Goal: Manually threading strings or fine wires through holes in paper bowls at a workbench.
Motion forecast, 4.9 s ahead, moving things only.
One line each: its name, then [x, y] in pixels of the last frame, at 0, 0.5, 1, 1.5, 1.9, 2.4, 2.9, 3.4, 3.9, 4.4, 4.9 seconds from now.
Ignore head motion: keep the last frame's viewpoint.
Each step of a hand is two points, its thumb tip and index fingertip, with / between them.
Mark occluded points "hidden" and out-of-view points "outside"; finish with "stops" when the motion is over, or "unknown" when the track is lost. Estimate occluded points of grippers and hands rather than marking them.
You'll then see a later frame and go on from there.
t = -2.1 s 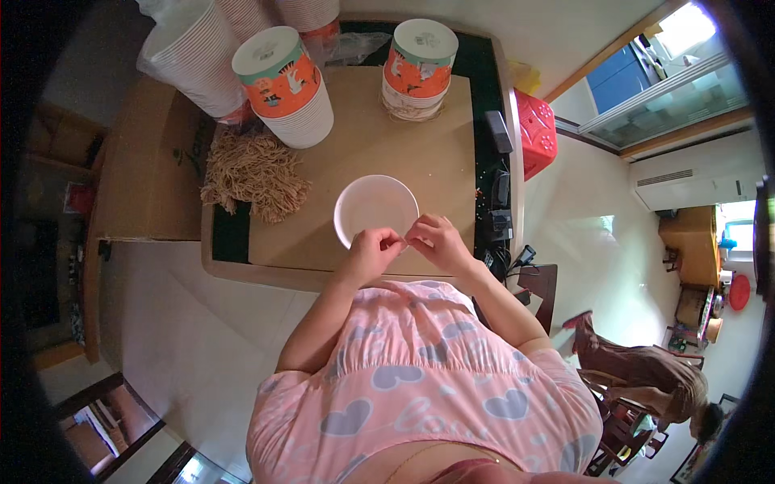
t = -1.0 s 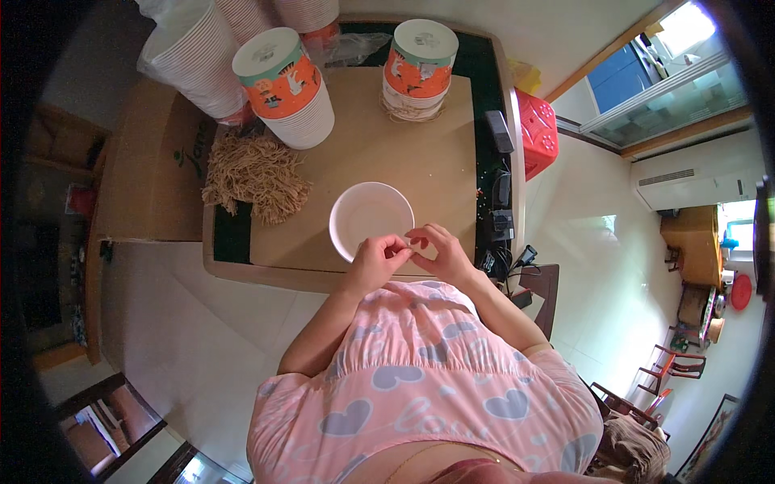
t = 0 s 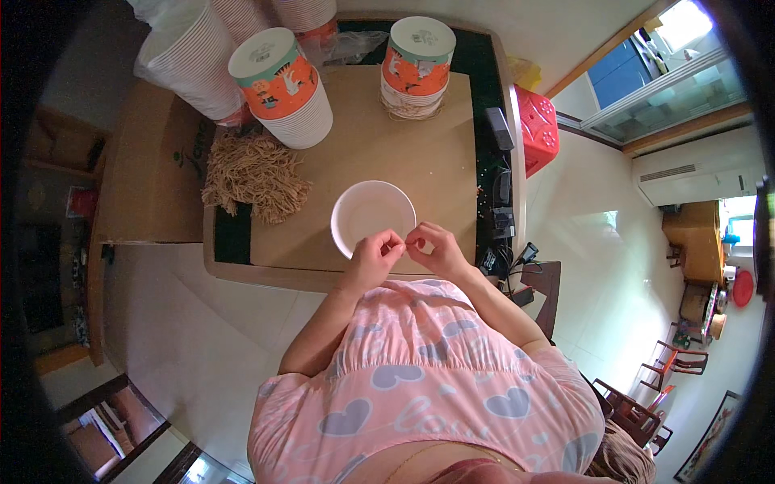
orange printed paper bowl: [373, 220] [373, 219] [372, 224] [371, 217] [393, 239] [409, 196] [412, 195] [412, 192] [410, 195] [410, 218] [383, 203]
tan twine string: [406, 244] [411, 246] [411, 252] [398, 253] [394, 247] [380, 207] [401, 201] [404, 206] [420, 222] [409, 219] [388, 217]
left hand: [402, 247]/[399, 249] [406, 263]/[402, 266] [414, 274]/[411, 275] [403, 281]/[402, 280] [373, 251]/[372, 256] [365, 220]/[370, 225] [405, 232]/[409, 234] [403, 249]/[406, 251] [425, 236]/[425, 229] [398, 224]/[402, 213] [396, 229]/[405, 212]
right hand: [409, 250]/[410, 243] [416, 249]/[418, 243] [420, 249]/[417, 240] [407, 250]/[403, 246] [432, 232]/[431, 231] [422, 190]/[410, 186] [416, 270]/[407, 267] [447, 235]/[442, 228] [448, 245]/[450, 235] [419, 220]/[420, 224] [417, 222]/[415, 223]

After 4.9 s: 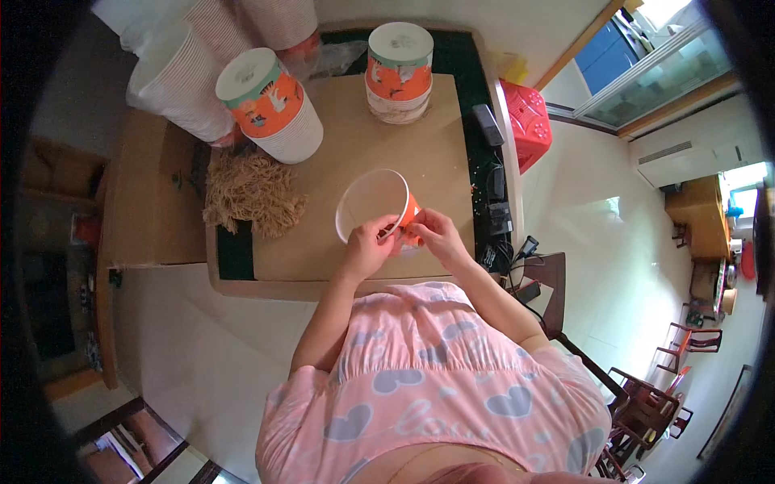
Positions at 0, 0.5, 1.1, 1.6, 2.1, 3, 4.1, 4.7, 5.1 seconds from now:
orange printed paper bowl: [379, 209] [378, 209] [377, 210] [378, 209] [379, 210] [411, 222] [405, 231] stops
tan twine string: [383, 223] [407, 229] [352, 228] [355, 222] [355, 221] [385, 233] [382, 227] stops
left hand: [391, 234]/[399, 216] [400, 224]/[402, 220] [403, 228]/[400, 226] [395, 231]/[399, 212] [400, 234]/[404, 215] [427, 237]/[428, 239] [419, 245]/[415, 241] [416, 248]/[417, 239] [436, 253]/[421, 250]
right hand: [412, 225]/[411, 226] [417, 229]/[417, 229] [411, 230]/[410, 230] [414, 224]/[416, 223] [413, 225]/[417, 221] [429, 256]/[427, 244] [433, 236]/[435, 233] [436, 249]/[434, 245] [437, 249]/[433, 244]

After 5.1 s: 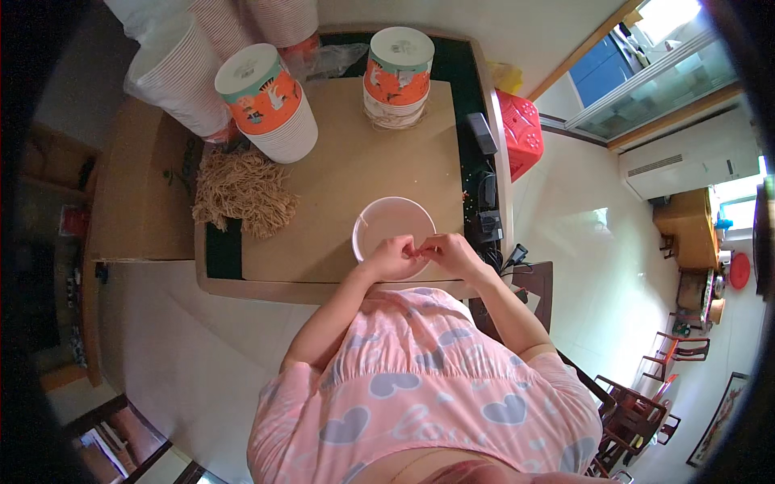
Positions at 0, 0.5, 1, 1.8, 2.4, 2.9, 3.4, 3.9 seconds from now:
tan twine string: [369, 230] [373, 221] [375, 218] [375, 219] [372, 223] [365, 233] [356, 239] [357, 240]
left hand: [426, 258]/[411, 255] [413, 261]/[410, 259] [420, 259]/[415, 255] [412, 260]/[412, 255] [420, 257]/[416, 254] [407, 245]/[410, 250] stops

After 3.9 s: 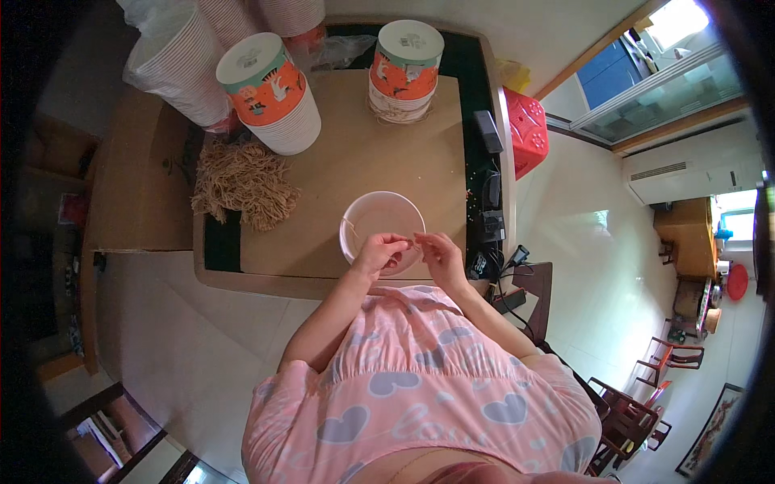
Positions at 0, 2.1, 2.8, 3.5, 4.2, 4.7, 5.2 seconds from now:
tan twine string: [358, 235] [404, 245] stops

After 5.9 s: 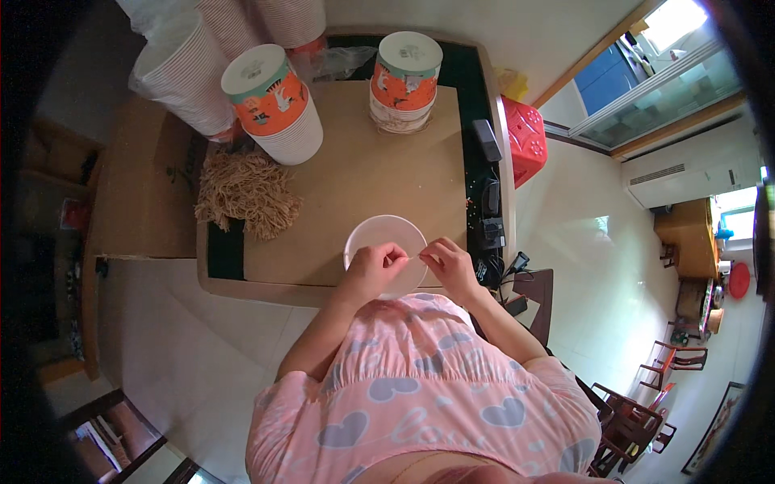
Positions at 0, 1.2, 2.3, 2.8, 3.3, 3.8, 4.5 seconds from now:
orange printed paper bowl: [385, 253] [386, 252] [415, 42] [414, 26] [406, 52] [404, 66] [404, 66]
orange printed paper bowl: [264, 90] [264, 90] [264, 90] [264, 90] [264, 90] [264, 90] [248, 38]
tan twine string: [413, 257] [340, 257] [414, 43] hidden hidden hidden hidden
left hand: [408, 263]/[404, 262] [338, 235]/[336, 225] [360, 34]/[363, 3] [371, 40]/[372, 18] [375, 78]/[382, 60] [222, 121]/[217, 117] [191, 71]/[206, 65]
right hand: [424, 258]/[426, 255] [419, 224]/[419, 217] [469, 45]/[464, 18] [457, 33]/[456, 15] [445, 68]/[444, 47] [381, 126]/[370, 108] [296, 75]/[299, 25]

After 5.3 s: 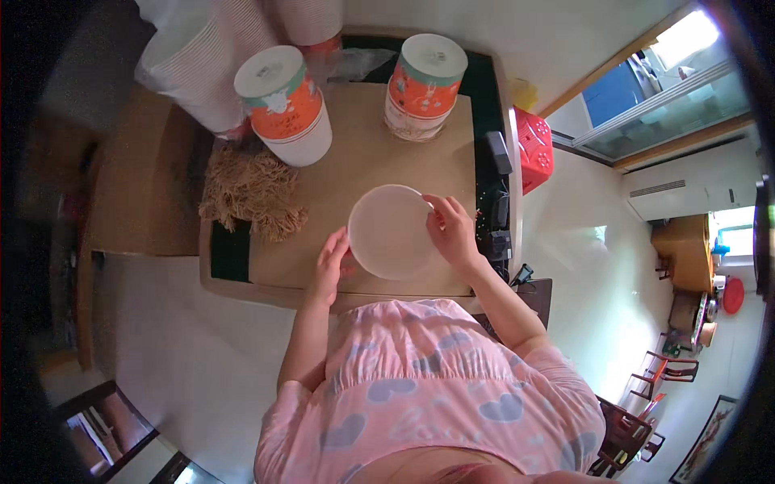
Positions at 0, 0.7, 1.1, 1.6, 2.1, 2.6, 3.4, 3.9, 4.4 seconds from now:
orange printed paper bowl: [394, 240] [363, 203] stops
orange printed paper bowl: [395, 230] [390, 224] [430, 185] [453, 203] [447, 202] [447, 202] [447, 202] [429, 214] [427, 214]
tan twine string: hidden hidden hidden hidden hidden [324, 240] [486, 264] [468, 270] [434, 272]
left hand: [344, 239]/[347, 231] [318, 219]/[325, 217] [279, 198]/[276, 204] [259, 189]/[257, 194] [271, 186]/[260, 191] [366, 274]/[367, 280] [356, 305]/[354, 302] [393, 226]/[394, 227] [431, 262]/[422, 276]
right hand: [435, 216]/[428, 203] [431, 205]/[435, 200] [490, 171]/[493, 166] [488, 210]/[491, 206] [488, 213]/[491, 208] [390, 274]/[381, 281] [503, 240]/[489, 243] [473, 251]/[464, 255] [445, 279]/[443, 277]

